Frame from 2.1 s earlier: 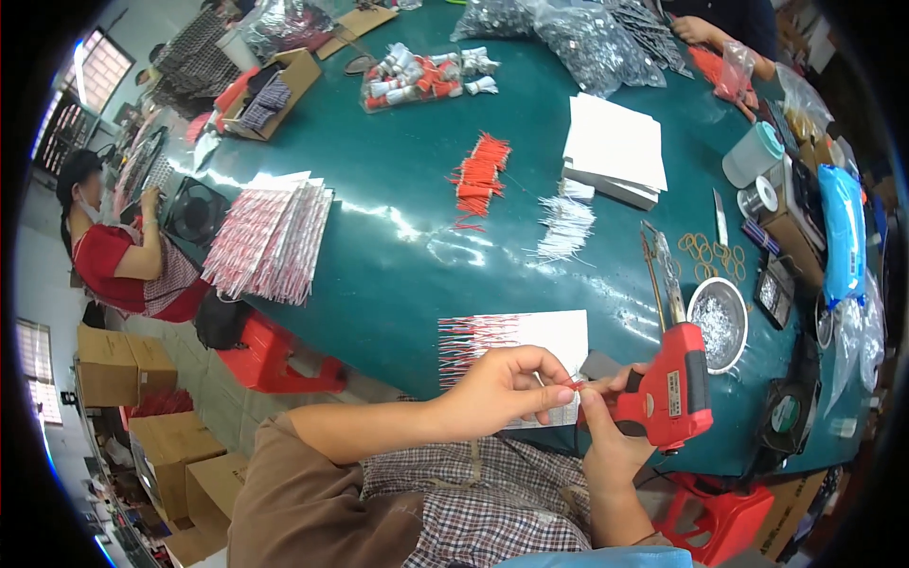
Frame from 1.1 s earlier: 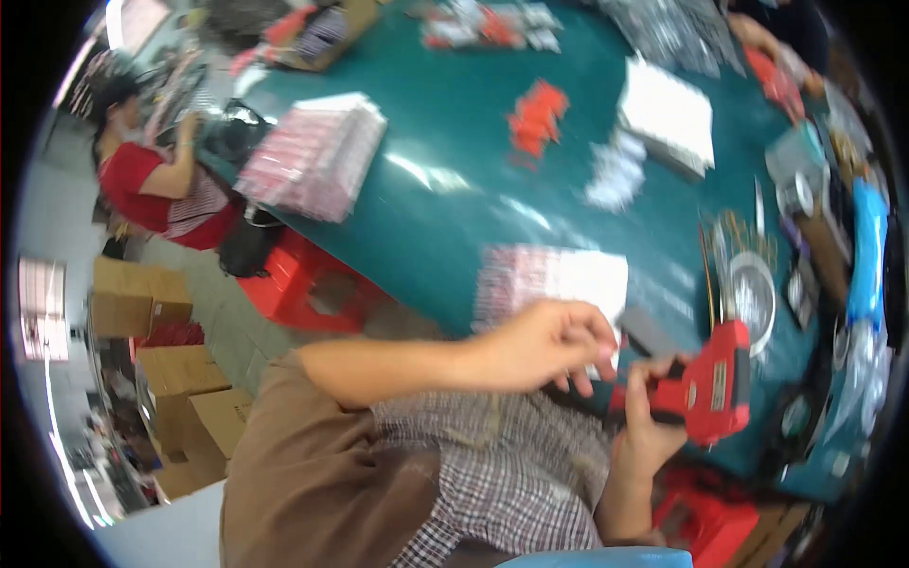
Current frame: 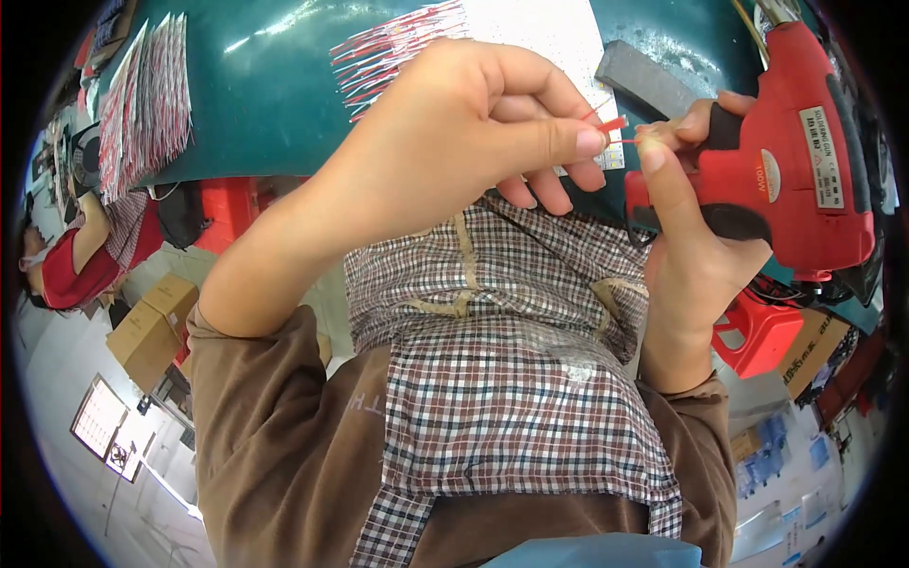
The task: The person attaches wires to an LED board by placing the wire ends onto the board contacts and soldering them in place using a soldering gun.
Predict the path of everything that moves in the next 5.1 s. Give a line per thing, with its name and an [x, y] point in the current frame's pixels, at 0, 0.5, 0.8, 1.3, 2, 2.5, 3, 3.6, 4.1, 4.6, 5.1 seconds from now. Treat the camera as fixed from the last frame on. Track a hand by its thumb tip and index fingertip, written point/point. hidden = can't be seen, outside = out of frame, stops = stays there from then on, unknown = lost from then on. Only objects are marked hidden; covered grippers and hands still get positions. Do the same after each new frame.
red soldering gun: [790, 156] [793, 174] [771, 174] [716, 180] [711, 170] [724, 177] [734, 185] [716, 188] [729, 186] [729, 185] [718, 191]
small bunch of red wires: [611, 126] [496, 28] [464, 16] [463, 22] [469, 23] [462, 27] [487, 28] [491, 40] [474, 12] [478, 11] [488, 48]
left hand: [597, 133]/[589, 138] [474, 37]/[482, 20] [454, 6]/outside [431, 13]/[442, 3] [432, 33]/[455, 11] [434, 41]/[461, 12] [441, 54]/[461, 24] [435, 59]/[456, 33] [442, 26]/[450, 5] [438, 23]/[447, 9] [445, 58]/[466, 28]
right hand: [647, 151]/[717, 95] [685, 185]/[725, 133] [700, 228]/[711, 165] [645, 227]/[650, 204] [645, 219]/[649, 215] [652, 221]/[659, 209] [662, 232]/[668, 196] [644, 233]/[650, 213] [657, 229]/[661, 214] [660, 227]/[660, 212] [651, 234]/[659, 203]

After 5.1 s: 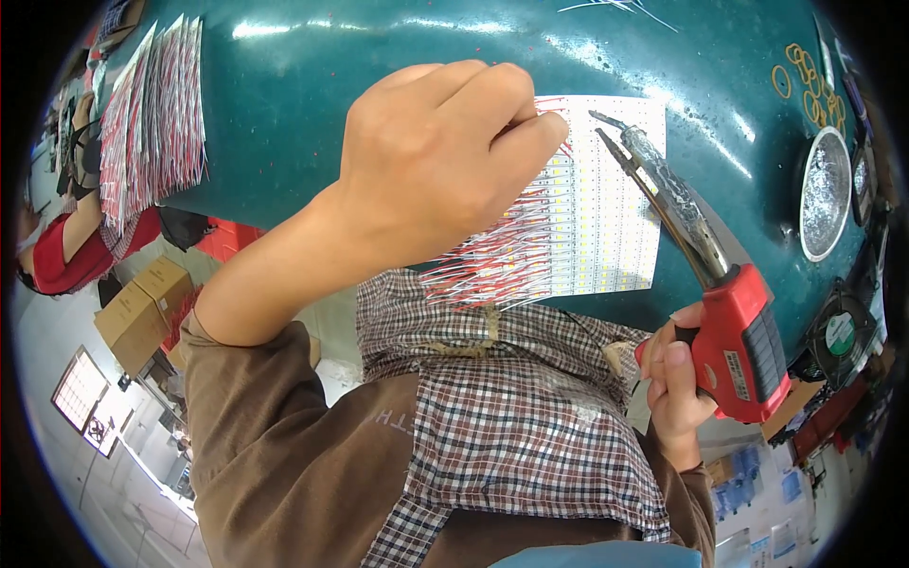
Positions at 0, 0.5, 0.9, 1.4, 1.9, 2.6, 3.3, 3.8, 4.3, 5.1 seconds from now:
red soldering gun: [734, 312] [724, 308] [723, 304] [739, 310] [743, 314] [726, 320] [716, 317] [732, 317] [756, 284] [774, 279]
small bunch of red wires: [565, 145] [568, 135] [569, 136] [569, 128] [583, 131] [567, 152] [565, 152] [573, 147] hidden hidden
left hand: [515, 142]/[547, 117] [524, 137]/[551, 118] [526, 131]/[551, 116] [525, 129]/[548, 112] [532, 129]/[560, 113] [516, 147]/[554, 134] [516, 146]/[549, 132] [521, 146]/[550, 129] [549, 149]/[533, 145] [574, 169]/[549, 166]
right hand: [669, 341]/[680, 310] [661, 333]/[667, 321] [660, 333]/[668, 321] [671, 336]/[675, 331] [676, 340]/[680, 330] [663, 348]/[672, 321] [653, 346]/[660, 334] [668, 341]/[672, 338] [704, 306]/[697, 309] [719, 301]/[730, 296]

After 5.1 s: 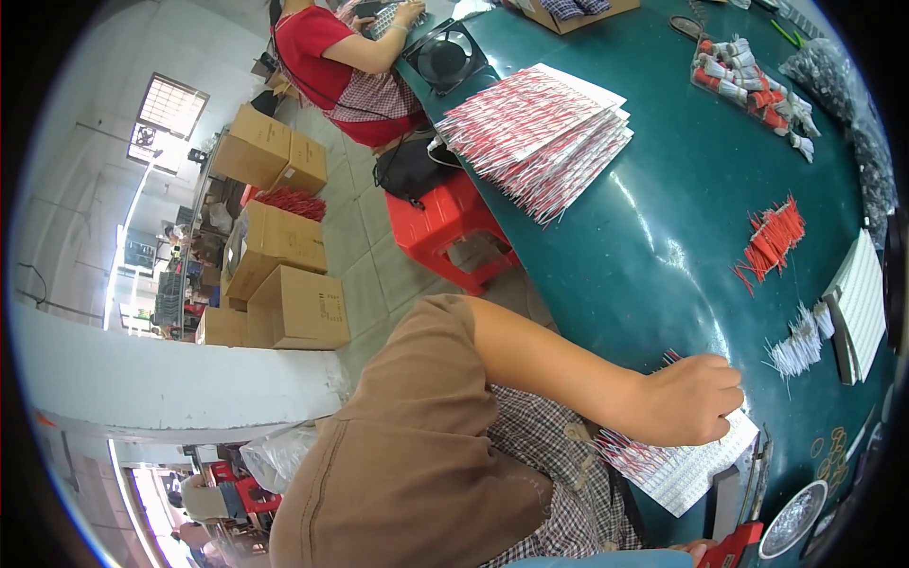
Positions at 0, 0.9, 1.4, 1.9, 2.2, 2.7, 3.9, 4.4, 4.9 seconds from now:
red soldering gun: [739, 540] [689, 555] [688, 550] [687, 548] [699, 552] outside [686, 548] [697, 556] [703, 562]
left hand: [702, 431]/[697, 422] [690, 403]/[710, 408] [691, 403]/[713, 410] [692, 402]/[712, 409] [690, 403]/[709, 409] [691, 399]/[710, 408] [689, 402]/[711, 406] [689, 404]/[709, 405] [695, 407]/[716, 415]
right hand: [703, 540]/[709, 541] [650, 551]/[659, 548] [645, 548]/[654, 542] [646, 545]/[651, 543] [658, 550]/[660, 548] outside [646, 546]/[653, 544] [657, 551]/[659, 552] [666, 555]/[665, 556]

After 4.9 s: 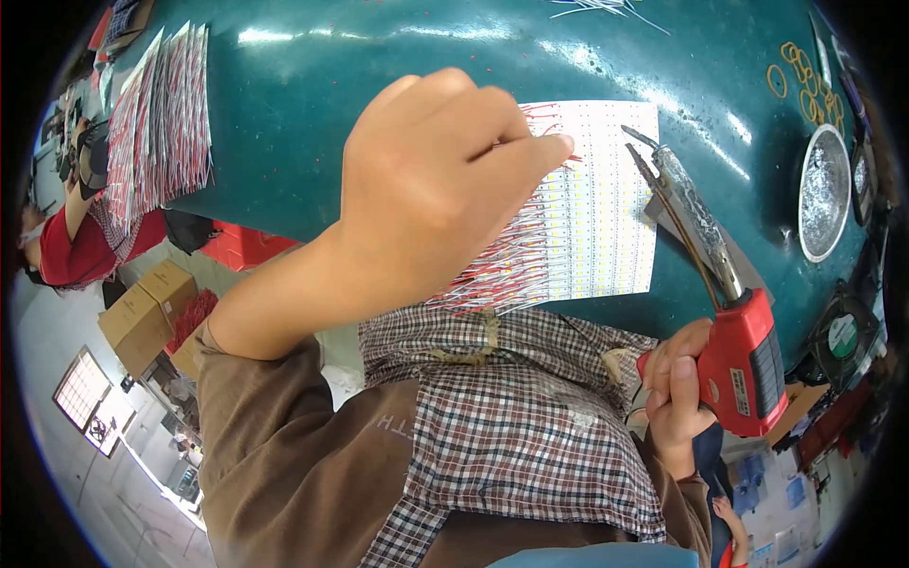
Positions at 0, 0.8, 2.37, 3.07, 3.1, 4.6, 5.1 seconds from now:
red soldering gun: [740, 334] [716, 337] [721, 338] [704, 342] [704, 342] [702, 348] [712, 348]
left hand: [518, 158]/[557, 143] [507, 171]/[545, 149] [508, 177]/[542, 147] [510, 180]/[549, 162] [510, 180]/[548, 161] [516, 179]/[546, 170] [518, 179]/[540, 175]
right hand: [678, 355]/[680, 351] [655, 366]/[665, 336] [660, 363]/[665, 356] [646, 369]/[651, 358] [645, 368]/[651, 359] [642, 375]/[650, 365] [652, 372]/[659, 366]

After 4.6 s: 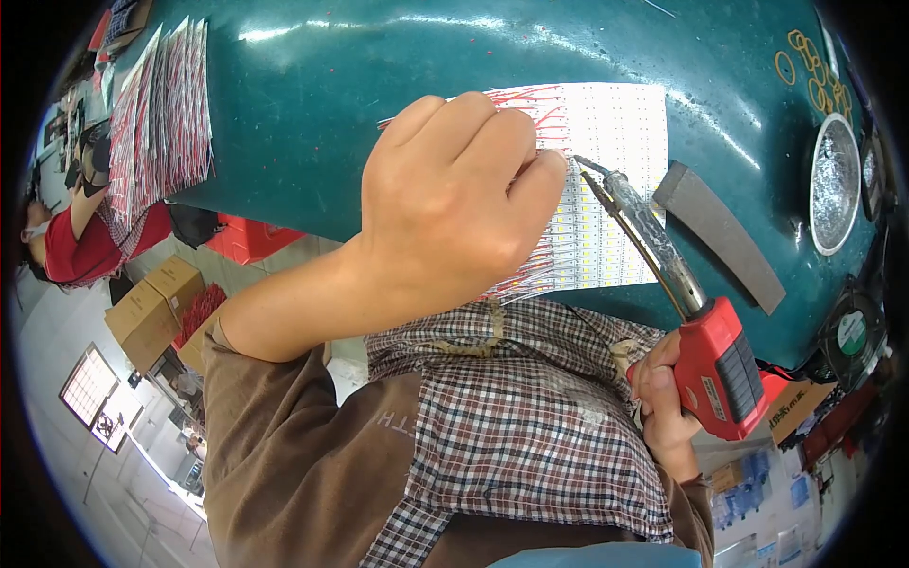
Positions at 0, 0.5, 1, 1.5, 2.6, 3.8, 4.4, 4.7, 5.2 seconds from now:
left hand: [518, 165]/[549, 155] [521, 165]/[542, 161] [514, 182]/[552, 157] [517, 179]/[547, 169] [517, 146]/[528, 136] [518, 191]/[545, 180] stops
right hand: [650, 368]/[658, 358] [660, 366]/[667, 359] [667, 369]/[674, 356] [652, 374]/[658, 361] [672, 362]/[675, 359] [650, 376]/[656, 359] stops

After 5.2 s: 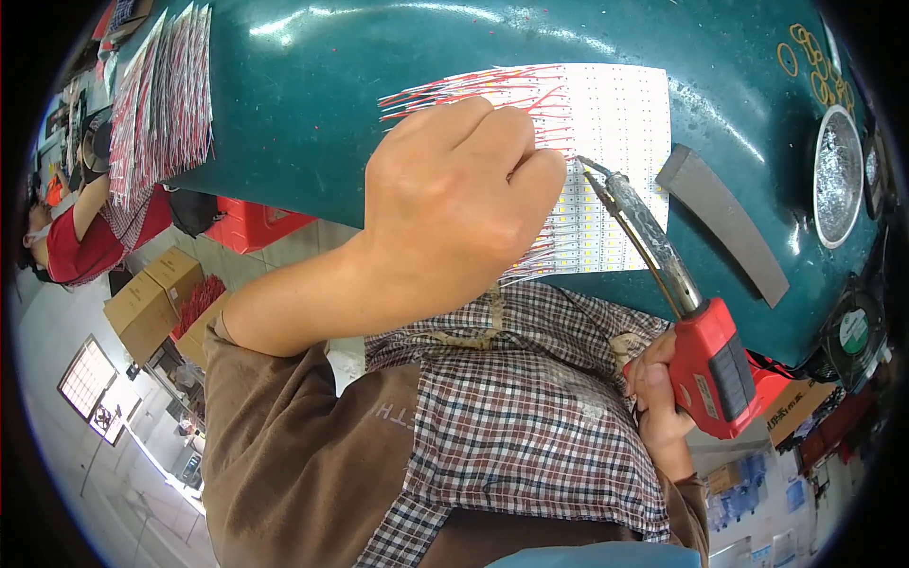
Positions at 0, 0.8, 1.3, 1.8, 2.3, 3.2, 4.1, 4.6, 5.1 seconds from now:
red soldering gun: [706, 341] [718, 350] [703, 348] [710, 348] [712, 355] [708, 356] [732, 351] [729, 354] [724, 357]
single red wire: hidden hidden hidden hidden hidden hidden hidden outside [550, 102]
left hand: [519, 170]/[541, 159] [498, 181]/[539, 160] unknown
right hand: [647, 365]/[653, 361] [658, 371]/[662, 361] [644, 371]/[652, 362] [649, 370]/[657, 364] [652, 376]/[657, 355] [647, 376]/[657, 374] [678, 365]/[681, 362] [676, 361]/[677, 360] [669, 372]/[673, 370]

